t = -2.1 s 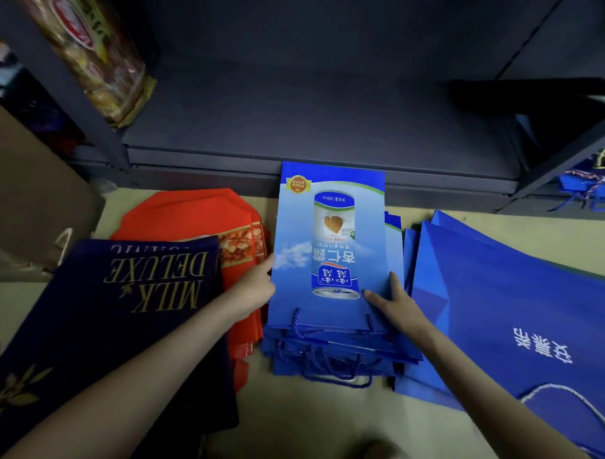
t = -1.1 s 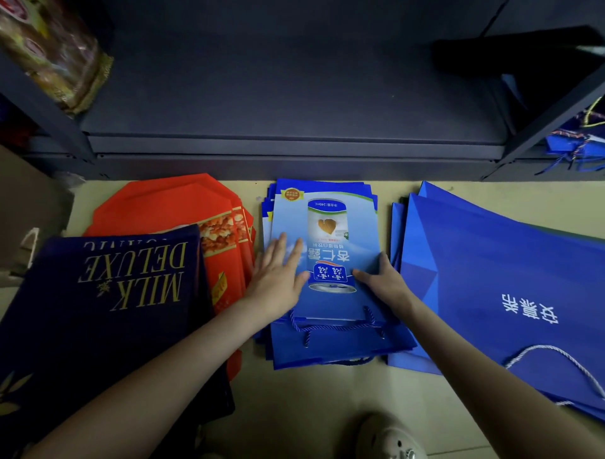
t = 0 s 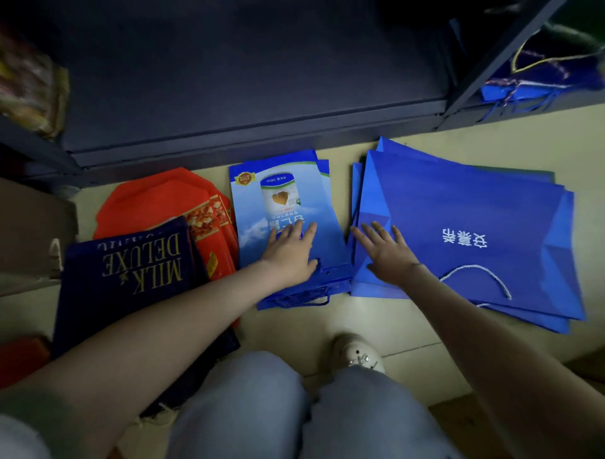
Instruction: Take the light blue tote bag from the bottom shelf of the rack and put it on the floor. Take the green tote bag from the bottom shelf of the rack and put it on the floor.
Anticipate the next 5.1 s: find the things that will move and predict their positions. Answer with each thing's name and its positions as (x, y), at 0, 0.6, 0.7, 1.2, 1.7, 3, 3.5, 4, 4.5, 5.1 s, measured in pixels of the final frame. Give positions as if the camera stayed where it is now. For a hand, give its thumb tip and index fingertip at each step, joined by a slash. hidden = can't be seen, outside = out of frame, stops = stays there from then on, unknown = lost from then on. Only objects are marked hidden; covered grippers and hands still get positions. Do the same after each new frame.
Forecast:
green tote bag with gold stripe: (572, 24) (572, 24) (572, 24) (572, 24) (572, 24) (390, 37) (326, 77) (349, 142) (367, 179) (400, 193)
left hand: (319, 256)/(313, 219) (510, 183)/(490, 123) outside unknown
right hand: (367, 264)/(355, 223) (516, 210)/(513, 158) outside unknown

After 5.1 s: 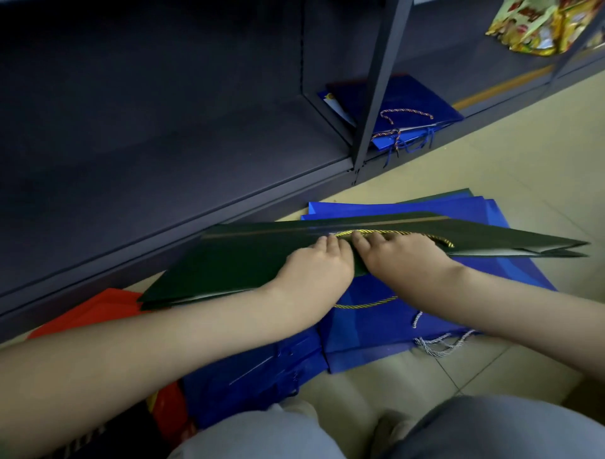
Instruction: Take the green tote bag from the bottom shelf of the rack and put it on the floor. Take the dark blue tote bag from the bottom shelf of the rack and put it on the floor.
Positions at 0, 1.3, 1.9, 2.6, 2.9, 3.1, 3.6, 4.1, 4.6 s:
green tote bag with gold stripe: (336, 241) (413, 260) stops
dark blue tote bag with red edge: (397, 104) (397, 104) (402, 104) (408, 116) (430, 134) (430, 173) (357, 241) (197, 290) outside
left hand: (321, 263)/(333, 243) (358, 161)/(375, 119) (361, 167)/(367, 132) (376, 181)/(377, 152) (394, 174)/(388, 157) (417, 210)/(410, 184) (302, 267)/(313, 228) (122, 370)/(125, 314) outside
right hand: (388, 254)/(350, 218) (390, 157)/(386, 120) (413, 157)/(413, 145) (400, 173)/(397, 140) (421, 185)/(421, 162) (403, 237)/(402, 226) (396, 246)/(412, 227) (261, 280)/(271, 247) (109, 454)/(117, 365)

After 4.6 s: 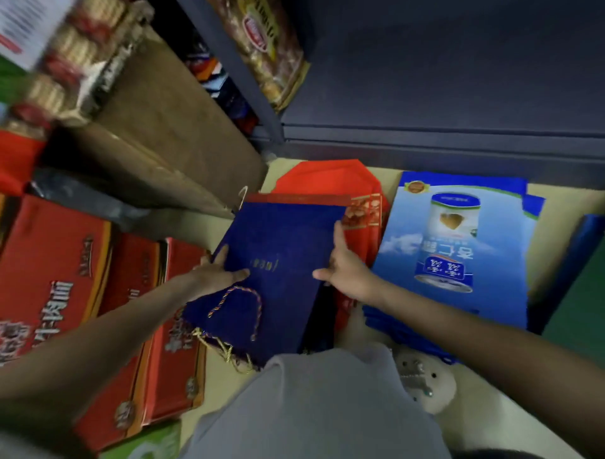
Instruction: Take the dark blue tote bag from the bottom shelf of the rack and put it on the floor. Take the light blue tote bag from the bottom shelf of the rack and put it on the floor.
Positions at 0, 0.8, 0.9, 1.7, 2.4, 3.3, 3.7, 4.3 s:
dark blue tote bag with red edge: (269, 270) (270, 254) stops
left hand: (251, 270)/(229, 242) outside outside outside outside outside outside outside
right hand: (312, 273)/(342, 222) outside outside outside outside outside outside outside

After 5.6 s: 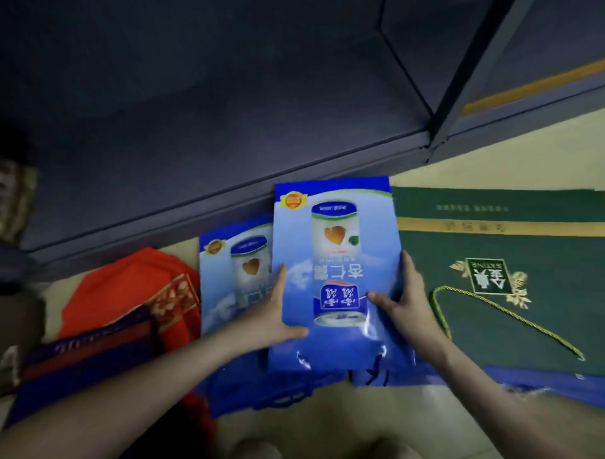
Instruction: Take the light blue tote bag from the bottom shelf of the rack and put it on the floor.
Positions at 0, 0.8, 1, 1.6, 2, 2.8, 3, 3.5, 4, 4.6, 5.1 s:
light blue almond-drink tote bag: (338, 274) (257, 305) (258, 306) (257, 312) (255, 323) (258, 274) (251, 247) (234, 298) (228, 306) (219, 314) (238, 291)
left hand: (309, 331)/(284, 261) (257, 335)/(221, 297) (260, 336)/(222, 293) (261, 341)/(237, 283) (266, 351)/(240, 278) (231, 299)/(166, 261) (218, 273)/(135, 241) (193, 260)/(143, 242) (191, 258)/(107, 229) (166, 264)/(133, 233) (214, 280)/(158, 250)
right hand: (368, 293)/(396, 250) (291, 314)/(313, 290) (289, 316)/(309, 291) (296, 306)/(297, 293) (295, 313)/(297, 261) (321, 279)/(324, 240) (304, 254)/(315, 219) (292, 256)/(306, 222) (284, 262)/(303, 211) (292, 239)/(273, 183) (302, 264)/(325, 194)

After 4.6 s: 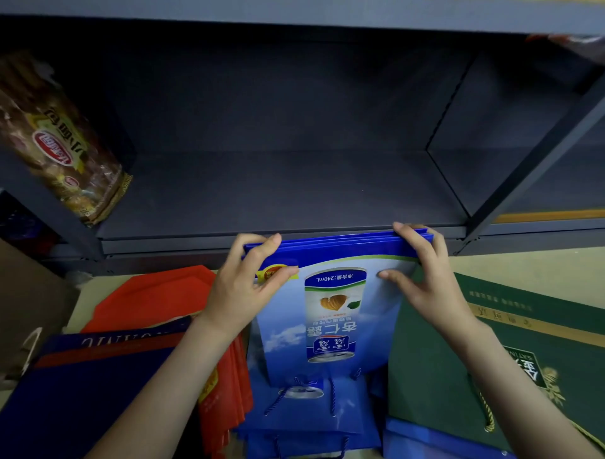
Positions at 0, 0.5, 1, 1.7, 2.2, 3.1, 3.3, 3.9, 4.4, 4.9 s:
light blue almond-drink tote bag: (333, 312) (329, 305) (288, 253) (277, 237) (270, 231) (201, 185) (196, 187) (159, 184) (163, 189) (163, 189)
left hand: (293, 261)/(275, 231) (297, 295)/(259, 257) (251, 233)/(220, 180) (274, 295)/(288, 272) (262, 304)/(274, 254) (200, 238)/(202, 219) (197, 250)/(194, 224) (170, 255)/(158, 211) (228, 281)/(219, 231) (321, 384)/(303, 341)
right hand: (382, 272)/(394, 220) (369, 303)/(409, 244) (326, 253)/(351, 199) (307, 230)/(322, 211) (300, 268)/(308, 239) (233, 217)/(233, 202) (226, 225)/(228, 205) (179, 258)/(169, 208) (249, 274)/(237, 224) (329, 378)/(345, 327)

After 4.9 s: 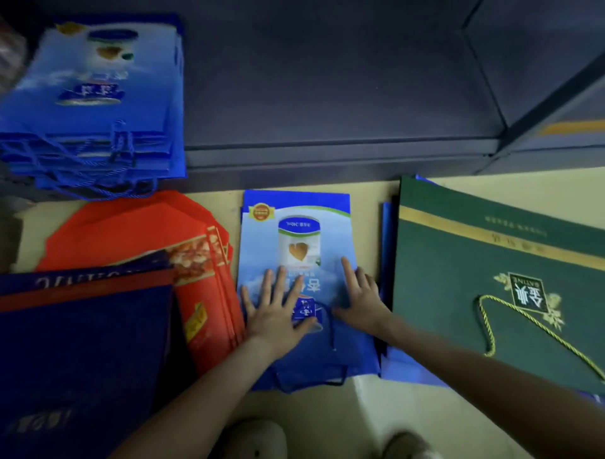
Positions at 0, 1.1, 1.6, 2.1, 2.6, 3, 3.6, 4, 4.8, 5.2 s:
stack of light blue tote bags: (302, 284) (336, 252) (345, 217) (322, 218) (320, 228) (322, 240) (325, 240) (320, 204) (191, 140) (131, 104)
left hand: (320, 319)/(300, 273) (301, 261)/(260, 223) (295, 229)/(249, 181) (286, 219)/(216, 155) (278, 211)/(209, 165) (288, 186)/(224, 117) (289, 184)/(258, 140) (259, 178)/(209, 101) (135, 175)/(79, 105) (65, 128)/(29, 78)
right hand: (327, 309)/(346, 256) (392, 255)/(392, 215) (384, 231)/(407, 185) (360, 216)/(394, 173) (368, 205)/(400, 171) (393, 198)/(500, 111) (381, 209)/(440, 136) (381, 163)/(458, 68) (238, 60)/outside (201, 151)/(190, 79)

